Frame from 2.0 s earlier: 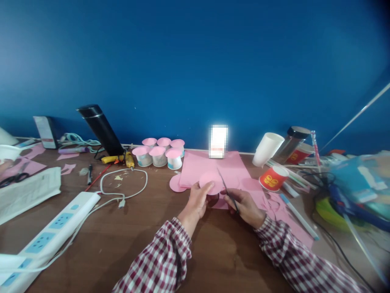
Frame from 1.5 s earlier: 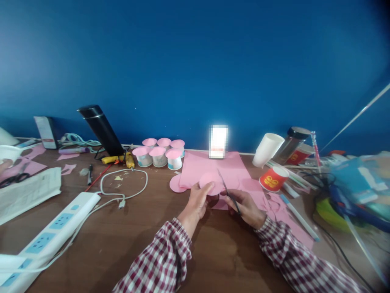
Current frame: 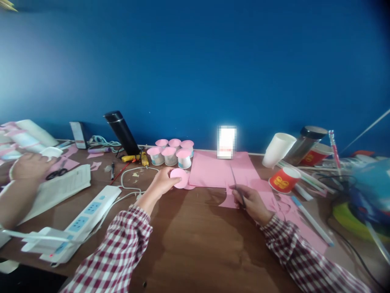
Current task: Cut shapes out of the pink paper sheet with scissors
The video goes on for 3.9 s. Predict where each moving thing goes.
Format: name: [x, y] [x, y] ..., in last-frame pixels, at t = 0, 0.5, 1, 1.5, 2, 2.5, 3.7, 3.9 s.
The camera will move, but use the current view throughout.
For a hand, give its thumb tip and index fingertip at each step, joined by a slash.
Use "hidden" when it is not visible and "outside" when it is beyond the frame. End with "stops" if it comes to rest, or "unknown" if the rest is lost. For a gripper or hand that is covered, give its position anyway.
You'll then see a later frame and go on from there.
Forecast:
black-handled scissors: [236, 187] [237, 188] [235, 190] [230, 202] [235, 237] [260, 239] [231, 196] [233, 194]
pink paper circle: [179, 177] [186, 178] stops
square piece of pink paper: [268, 199] [268, 199] [268, 199] [268, 199] [268, 199] [268, 199] [220, 156] hidden
left hand: [183, 178]/[180, 172] [188, 180]/[184, 174] [193, 190]/[183, 172] [195, 186]/[189, 170] [223, 192]/[223, 183] [260, 187]/[259, 179] [216, 163]/[213, 164] unknown
right hand: [232, 191]/[230, 189] [232, 191]/[230, 190] [231, 196]/[228, 190] [226, 211]/[224, 200] [230, 249]/[224, 214] [241, 241]/[248, 212] [229, 207]/[228, 191] [229, 201]/[227, 189]

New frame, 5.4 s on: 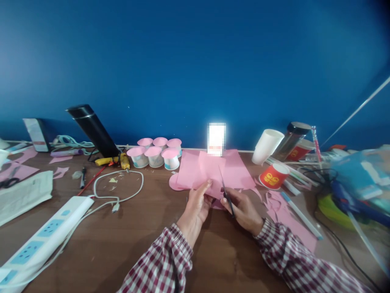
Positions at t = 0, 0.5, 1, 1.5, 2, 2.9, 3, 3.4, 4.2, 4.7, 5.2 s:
square piece of pink paper: [211, 174] [210, 175] [213, 176] [211, 177] [209, 177] [207, 177] [207, 177] [207, 180] stops

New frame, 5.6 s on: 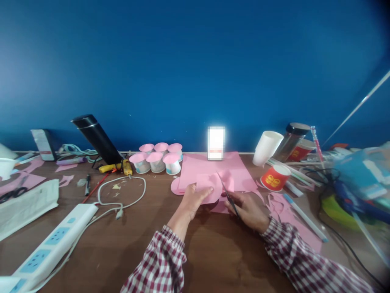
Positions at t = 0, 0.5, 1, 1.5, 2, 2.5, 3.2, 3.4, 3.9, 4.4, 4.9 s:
black-handled scissors: [227, 194] [233, 190] [238, 187] [246, 184] [233, 189] [225, 193] stops
square piece of pink paper: [208, 186] [207, 185] [219, 200] [227, 203] [207, 177] [207, 176] [207, 178] [207, 178] [204, 179] stops
left hand: [214, 187]/[211, 185] [214, 185]/[209, 183] [223, 198]/[216, 188] [232, 195]/[229, 195] [212, 181]/[207, 186] [214, 183]/[211, 187] [215, 184]/[213, 189] stops
right hand: [224, 201]/[221, 201] [226, 193]/[223, 190] [228, 194]/[229, 182] [234, 188]/[239, 177] [225, 193]/[226, 184] [220, 201]/[217, 192] [220, 202]/[215, 195] [220, 202]/[215, 195] [219, 205]/[214, 197] stops

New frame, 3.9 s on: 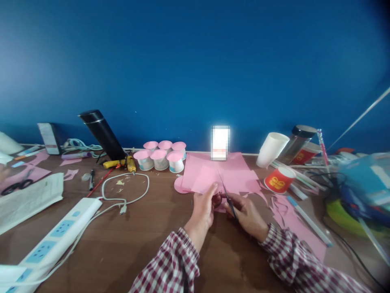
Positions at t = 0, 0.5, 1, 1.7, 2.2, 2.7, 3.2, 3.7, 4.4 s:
right hand: [223, 204]/[218, 196] [225, 203]/[220, 197] [225, 202]/[220, 197] [225, 202]/[221, 198] [225, 202]/[222, 198] [224, 202]/[223, 201] [225, 201]/[223, 201] [225, 201]/[225, 205] [225, 202]/[223, 202]

